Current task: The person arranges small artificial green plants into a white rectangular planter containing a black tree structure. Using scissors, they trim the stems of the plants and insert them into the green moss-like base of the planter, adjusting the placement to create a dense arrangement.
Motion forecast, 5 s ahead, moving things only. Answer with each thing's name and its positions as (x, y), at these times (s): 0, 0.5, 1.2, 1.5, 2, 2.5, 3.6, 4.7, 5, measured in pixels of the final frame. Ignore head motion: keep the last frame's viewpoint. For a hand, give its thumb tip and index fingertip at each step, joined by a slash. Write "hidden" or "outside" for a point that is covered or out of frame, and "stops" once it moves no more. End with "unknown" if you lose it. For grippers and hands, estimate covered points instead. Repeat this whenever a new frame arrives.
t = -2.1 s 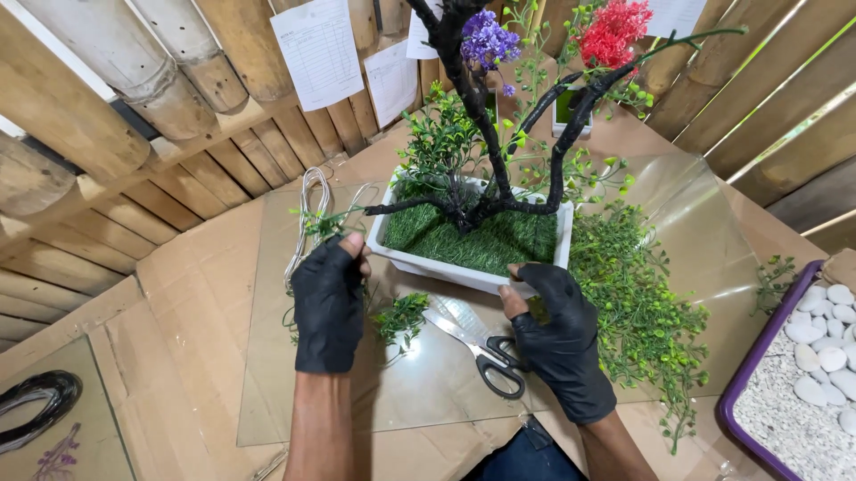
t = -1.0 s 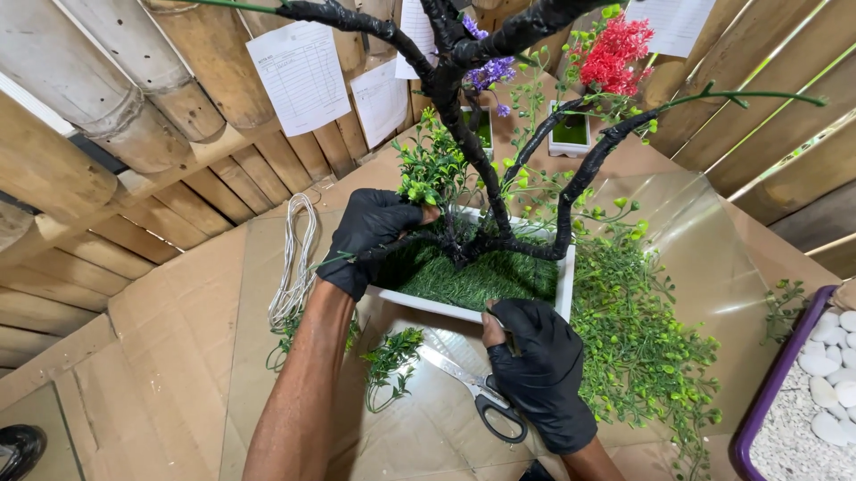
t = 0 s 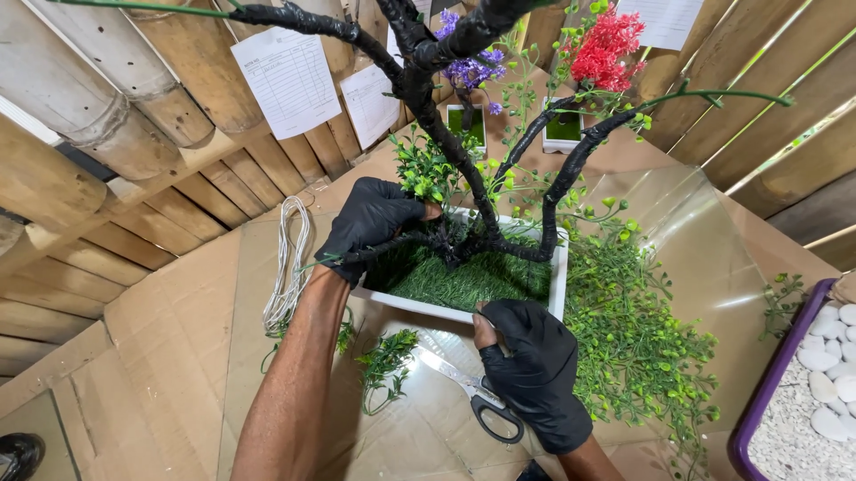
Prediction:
left hand: (438, 212)/(402, 223) (436, 213)/(404, 223) (431, 214)/(412, 222) (437, 214)/(414, 222) (439, 214)/(413, 224) (441, 214)/(430, 217) (441, 214)/(426, 220) stops
right hand: (479, 318)/(481, 307) (481, 319)/(482, 310) (480, 320)/(481, 311) (480, 320)/(481, 312) (480, 321)/(480, 314) (481, 321)/(481, 316) (480, 320)/(479, 312) (502, 266)/(507, 263) (497, 262)/(492, 269)

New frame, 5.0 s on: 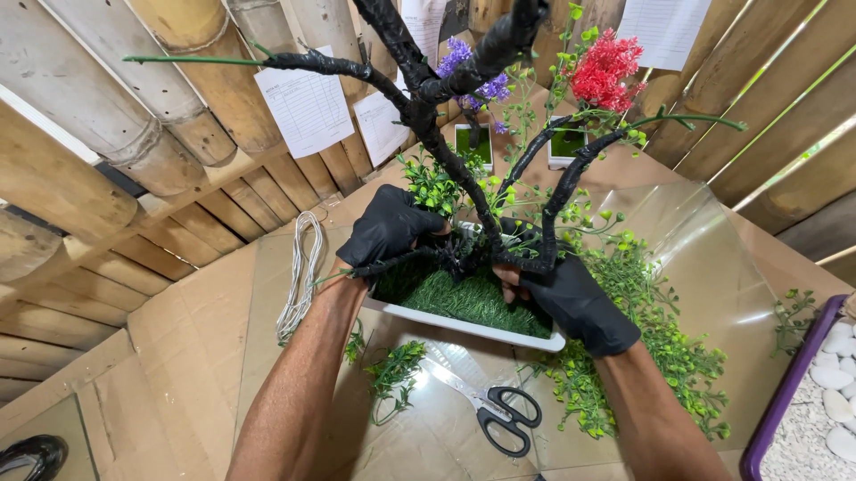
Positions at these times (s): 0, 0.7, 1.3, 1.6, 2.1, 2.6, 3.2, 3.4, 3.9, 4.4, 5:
right hand: (499, 274)/(494, 281) (489, 266)/(457, 228) (485, 272)/(475, 270) (489, 271)/(473, 266) (484, 274)/(491, 283) (485, 271)/(488, 282) (494, 270)/(466, 240) (493, 272)/(483, 277) (482, 268)/(507, 290) (483, 267)/(503, 287) (483, 271)/(499, 284)

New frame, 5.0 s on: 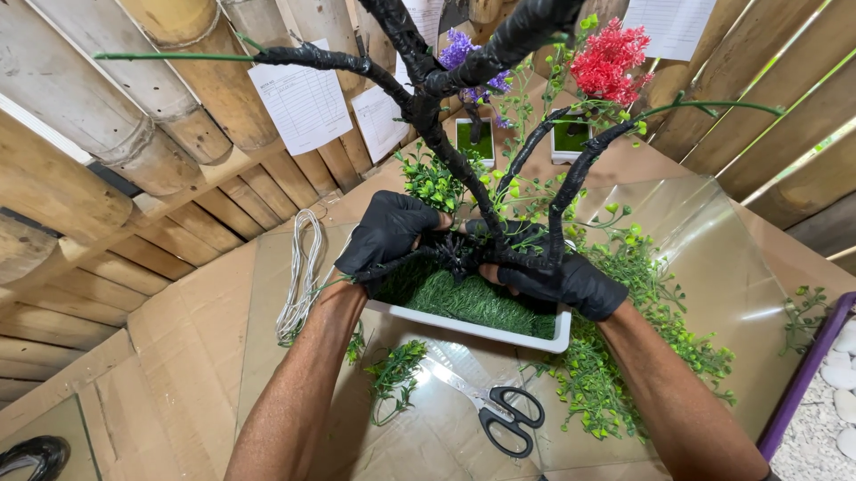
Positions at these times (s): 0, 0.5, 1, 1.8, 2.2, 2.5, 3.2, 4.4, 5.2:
left hand: (448, 218)/(435, 231) (447, 215)/(440, 227) (448, 219)/(437, 229) (447, 221)/(435, 234) (440, 245)/(424, 244) (445, 229)/(429, 233) (450, 248)/(449, 229) (440, 257)/(442, 234) (448, 223)/(437, 228)
right hand: (485, 269)/(501, 283) (486, 267)/(487, 277) (483, 268)/(492, 280) (486, 266)/(474, 265) (490, 268)/(488, 277) (486, 264)/(478, 263) (484, 263)/(479, 265) (473, 276)/(463, 248) (483, 268)/(515, 286)

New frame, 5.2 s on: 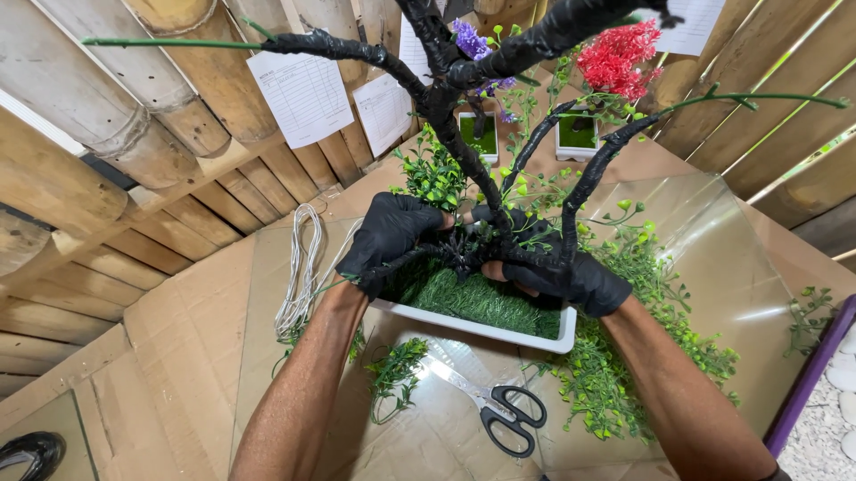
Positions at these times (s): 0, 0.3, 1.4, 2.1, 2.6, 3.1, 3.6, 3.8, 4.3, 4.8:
white planter with black tree: (472, 286) (471, 285) (469, 285) (465, 298) (462, 305) (459, 299) (458, 296) (460, 295) (460, 295) (464, 301)
bunch of green sprigs: (397, 365) (397, 365) (397, 365) (397, 365) (397, 365) (396, 379) (380, 381) (378, 386) (390, 413) (391, 417)
left hand: (451, 220)/(439, 225) (451, 222)/(445, 223) (430, 222)/(400, 241) (362, 391)/(367, 364) (365, 430)/(354, 403) (358, 428)/(362, 416) (348, 435)/(348, 422) (347, 437)/(347, 426) (346, 436)/(346, 424) (349, 437)/(348, 415)
right hand: (486, 267)/(519, 285) (487, 266)/(521, 275) (498, 288)/(492, 275) (509, 293)/(520, 312) (505, 300)/(511, 304) (506, 300)/(510, 293) (507, 300)/(511, 293) (507, 297)/(513, 290) (508, 299)/(512, 291) (518, 311)/(528, 289)

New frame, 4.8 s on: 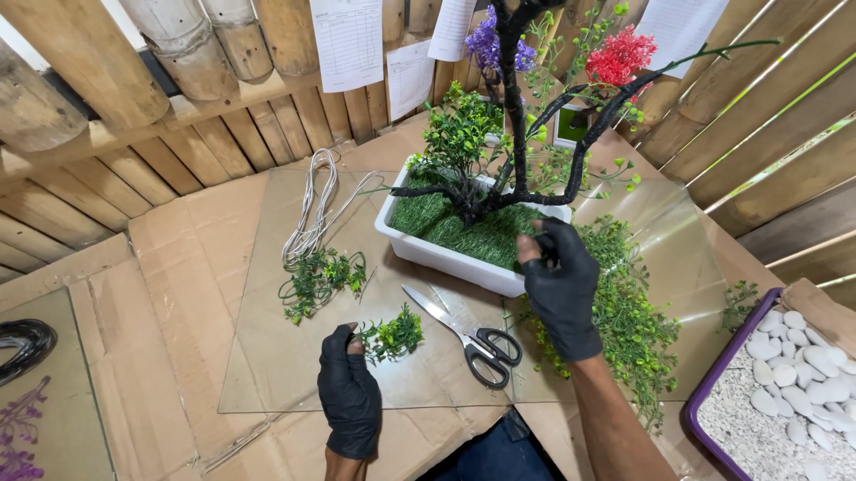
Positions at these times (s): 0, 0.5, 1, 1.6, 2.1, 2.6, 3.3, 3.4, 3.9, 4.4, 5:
bunch of green sprigs: (392, 334) (399, 335) (403, 329) (395, 313) (395, 313) (396, 326) (392, 293) stops
small green plant sprig: hidden hidden (344, 339) (344, 341) (360, 338) (355, 335) (408, 321) (412, 318) (417, 320) (381, 282) (376, 152)
left hand: (353, 345)/(354, 328) (362, 338)/(362, 329) (327, 346)/(330, 341) (323, 353)/(313, 339) (363, 358)/(370, 380) (349, 359)/(366, 358) (400, 347)/(415, 347) (408, 346)/(418, 348) (442, 340)/(437, 329) (411, 300)/(405, 290) (397, 172)/(391, 194)
right hand: (523, 240)/(534, 223) (404, 356)/(413, 307) (413, 341)/(414, 318) (406, 335)/(419, 290) (400, 391)/(398, 354) (392, 356)/(399, 317) (421, 349)/(424, 345) (430, 344)/(430, 342) (454, 316)/(450, 315) (442, 298)/(440, 282) (490, 274)/(487, 264)

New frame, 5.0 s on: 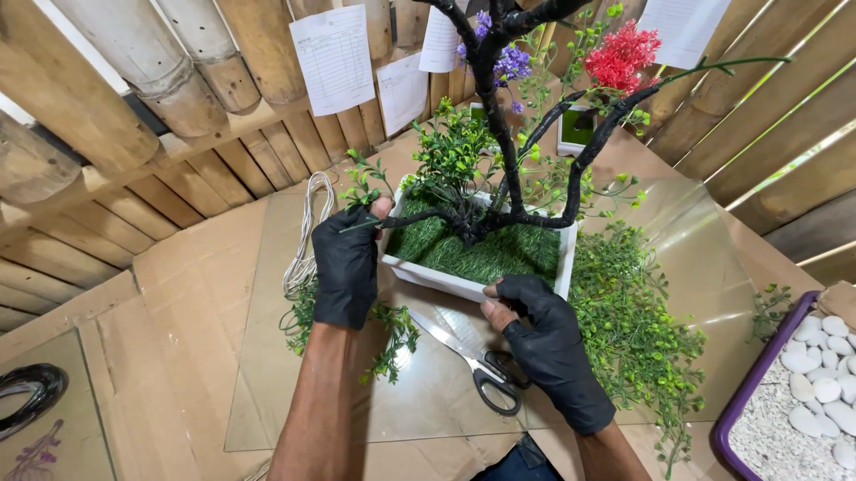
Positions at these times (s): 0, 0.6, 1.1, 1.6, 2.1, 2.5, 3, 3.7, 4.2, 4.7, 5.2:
small green plant sprig: (364, 183) (427, 166) (430, 167) (408, 160) (427, 167) (429, 174) (433, 172) stops
left hand: (387, 201)/(383, 224) (440, 192)/(435, 198) (444, 192)/(436, 204) (424, 185)/(415, 203) (446, 194)/(437, 188) (445, 194)/(441, 201) (446, 192)/(440, 206) (446, 195)/(440, 207) stops
right hand: (490, 304)/(487, 293) (499, 280)/(497, 278) (497, 280)/(493, 277) (492, 279)/(491, 267) (450, 249)/(452, 208) (446, 249)/(453, 207) (443, 254)/(450, 205) (443, 258)/(450, 209) stops

